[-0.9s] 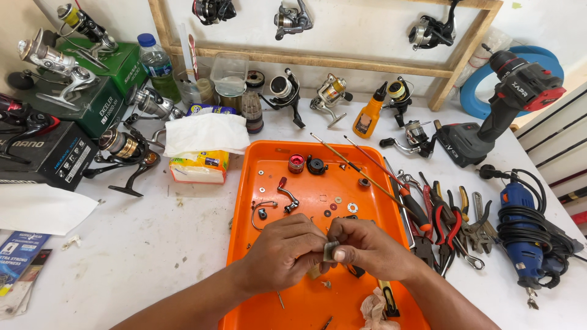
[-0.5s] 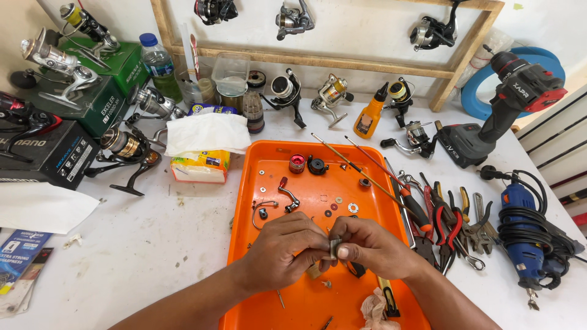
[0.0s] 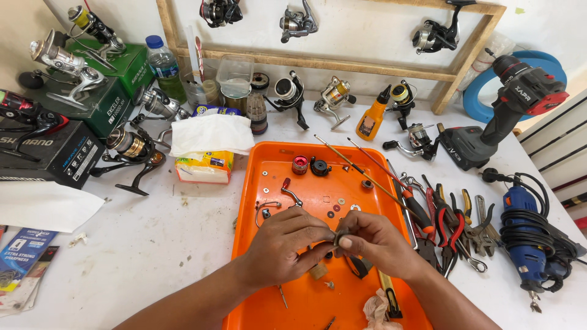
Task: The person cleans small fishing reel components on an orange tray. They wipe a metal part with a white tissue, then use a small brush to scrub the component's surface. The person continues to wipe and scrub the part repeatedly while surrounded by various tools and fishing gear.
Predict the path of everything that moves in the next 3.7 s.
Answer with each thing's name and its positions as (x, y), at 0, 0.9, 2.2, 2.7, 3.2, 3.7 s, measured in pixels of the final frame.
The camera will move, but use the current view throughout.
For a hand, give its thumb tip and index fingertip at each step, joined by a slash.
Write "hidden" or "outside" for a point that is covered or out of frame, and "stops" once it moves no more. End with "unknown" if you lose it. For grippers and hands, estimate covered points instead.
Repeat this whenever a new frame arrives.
left hand: (335, 242)/(331, 237) (334, 235)/(332, 229) (334, 244)/(335, 243) (333, 245)/(334, 241) (332, 241)/(333, 240) (336, 249)/(335, 249)
right hand: (341, 240)/(342, 242) (339, 233)/(334, 238) (340, 251)/(340, 246) (340, 247)/(338, 234) (349, 242)/(354, 235) (340, 257)/(341, 251)

